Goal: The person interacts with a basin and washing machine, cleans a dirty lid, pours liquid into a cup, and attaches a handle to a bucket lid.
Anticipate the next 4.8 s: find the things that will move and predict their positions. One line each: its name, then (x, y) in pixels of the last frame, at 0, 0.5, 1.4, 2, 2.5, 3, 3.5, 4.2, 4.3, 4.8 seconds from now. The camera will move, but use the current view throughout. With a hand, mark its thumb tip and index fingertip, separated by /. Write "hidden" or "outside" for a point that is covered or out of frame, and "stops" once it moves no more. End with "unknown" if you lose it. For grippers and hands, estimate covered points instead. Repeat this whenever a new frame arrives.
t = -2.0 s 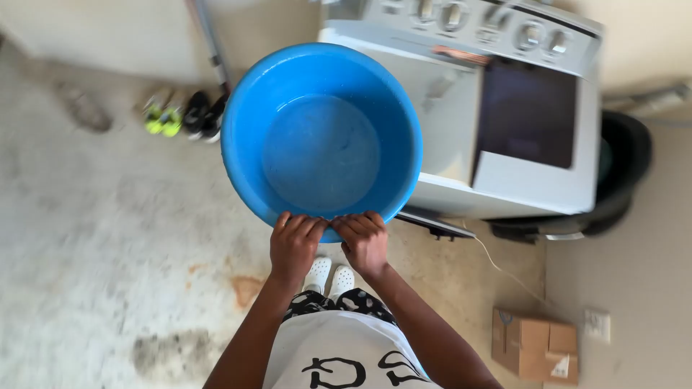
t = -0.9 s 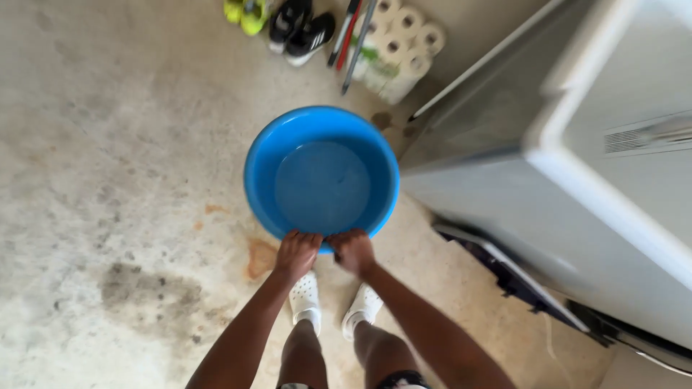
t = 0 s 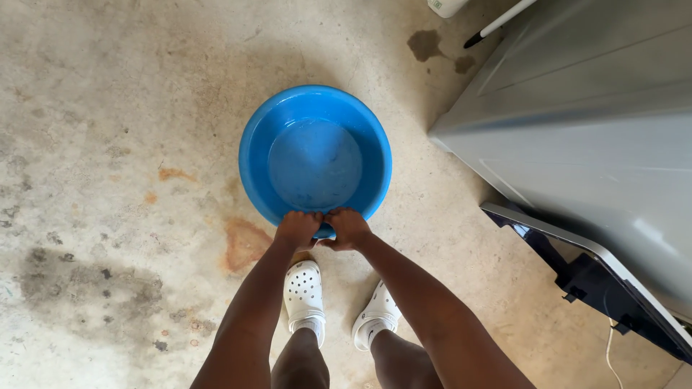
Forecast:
blue plastic basin: (315, 160) (296, 267) stops
grey washing machine lid with dark window: (592, 279) (592, 279) (592, 279) (558, 315) (547, 334) outside outside hidden hidden hidden
left hand: (316, 240)/(312, 222) (317, 220)/(322, 186) (537, 339)/(572, 325) (555, 333)/(574, 316) (555, 337)/(567, 336) outside unknown
right hand: (322, 246)/(324, 223) (334, 210)/(339, 180) (516, 332)/(553, 315) (569, 332)/(559, 332) (562, 336)/(554, 340) outside unknown

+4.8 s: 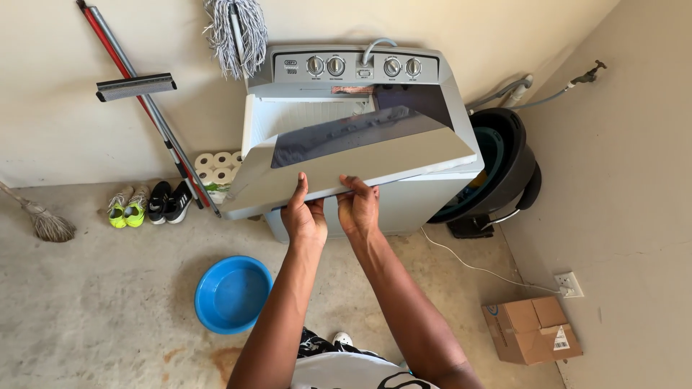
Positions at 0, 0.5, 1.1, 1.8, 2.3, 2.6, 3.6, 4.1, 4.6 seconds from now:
grey washing machine lid with dark window: (346, 157) (319, 148) (331, 164) (330, 169) (330, 166) (327, 164) (304, 159) stops
left hand: (301, 176)/(298, 170) (300, 185)/(294, 178) (303, 199)/(300, 195) (310, 213)/(310, 215) (311, 207)/(310, 221) (308, 210)/(307, 222) (312, 232)/(317, 242) (254, 251)/(281, 259) (199, 314)/(219, 311)
right hand: (345, 177)/(354, 167) (353, 184)/(353, 178) (350, 206)/(348, 201) (350, 218)/(346, 218) (349, 214)/(350, 212) (344, 212)/(348, 220) (337, 228)/(336, 238) (320, 250)/(299, 258) (256, 290)/(250, 297)

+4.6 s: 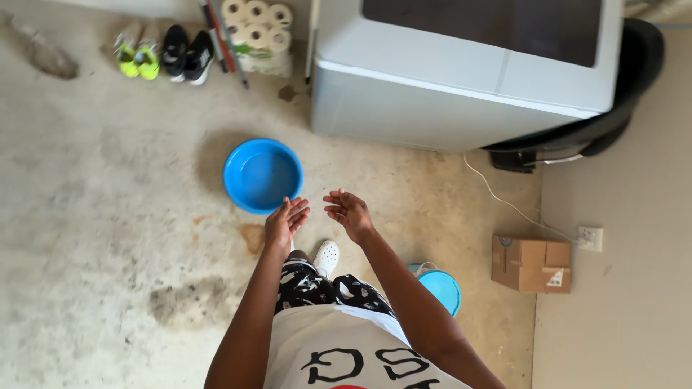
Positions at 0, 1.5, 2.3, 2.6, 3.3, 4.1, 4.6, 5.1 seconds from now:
blue plastic basin: (263, 176) (257, 141) (273, 157) (311, 187) (437, 261) (527, 298) (548, 315) (498, 296)
left hand: (285, 198)/(299, 200) (233, 172)/(216, 167) (236, 181)/(229, 171) (263, 198)/(259, 185) (379, 237)/(380, 223) (480, 242)/(487, 230) (486, 272)/(485, 268) (448, 261)/(449, 258)
right hand: (343, 190)/(332, 194) (293, 169)/(307, 165) (311, 195)/(314, 192) (340, 232)/(343, 229) (423, 306)/(426, 303) (460, 323)/(463, 327) (472, 324)/(472, 329) (441, 307)/(440, 310)

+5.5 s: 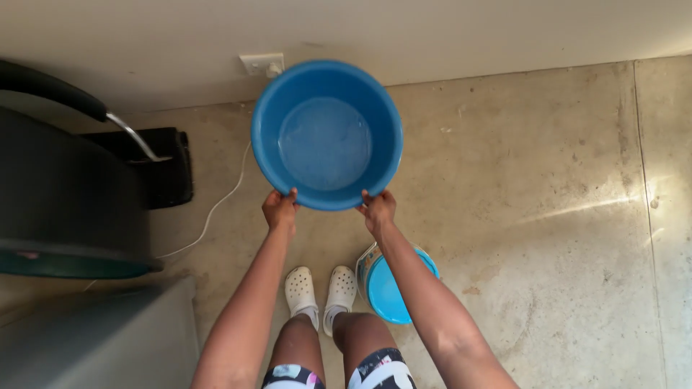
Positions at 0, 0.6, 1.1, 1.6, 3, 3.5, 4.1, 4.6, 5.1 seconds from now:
blue plastic basin: (327, 135) (329, 108) (329, 124) (329, 124) hidden hidden hidden hidden hidden
left hand: (295, 190)/(292, 188) (300, 162)/(297, 157) (298, 177)/(288, 175) (322, 232)/(320, 216) outside outside outside outside outside
right hand: (367, 190)/(369, 188) (359, 162)/(367, 159) (366, 176)/(375, 178) (345, 228)/(342, 220) outside outside outside outside outside

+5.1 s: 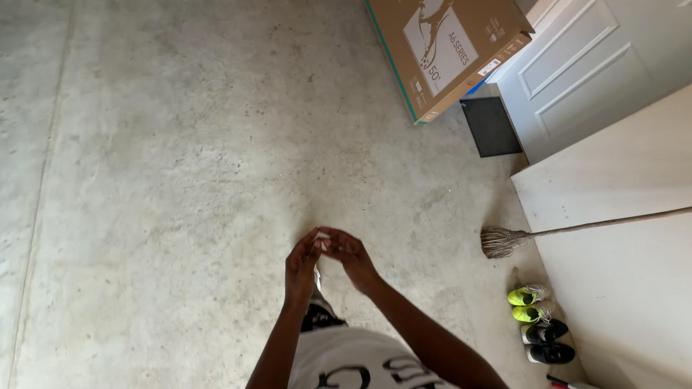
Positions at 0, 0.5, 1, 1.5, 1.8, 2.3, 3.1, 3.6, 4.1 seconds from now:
left hand: (318, 246)/(318, 232) (314, 88)/(314, 85) outside outside outside outside outside outside outside
right hand: (327, 246)/(320, 231) (319, 79)/(315, 79) outside outside outside outside outside outside outside

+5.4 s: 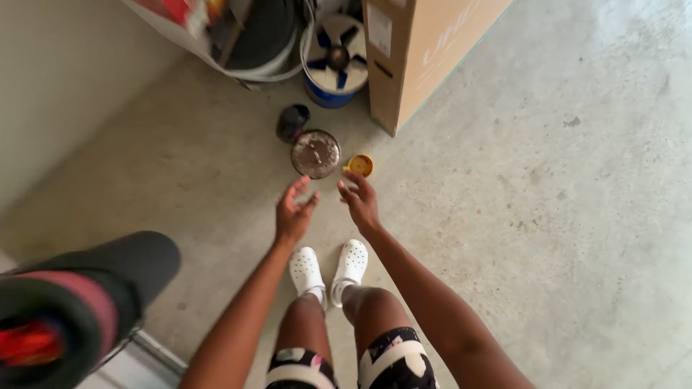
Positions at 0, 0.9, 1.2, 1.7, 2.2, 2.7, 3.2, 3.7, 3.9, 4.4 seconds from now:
white canister with rusty brown lid: (316, 155) (322, 159) (341, 185) (486, 254) outside outside outside outside outside outside
left hand: (317, 196)/(307, 180) (304, 159)/(295, 158) (318, 183)/(304, 181) (466, 228)/(427, 214) outside outside outside outside outside outside
right hand: (341, 185)/(345, 173) (344, 152)/(346, 155) (368, 173)/(373, 178) (541, 235)/(533, 247) outside outside outside outside outside outside

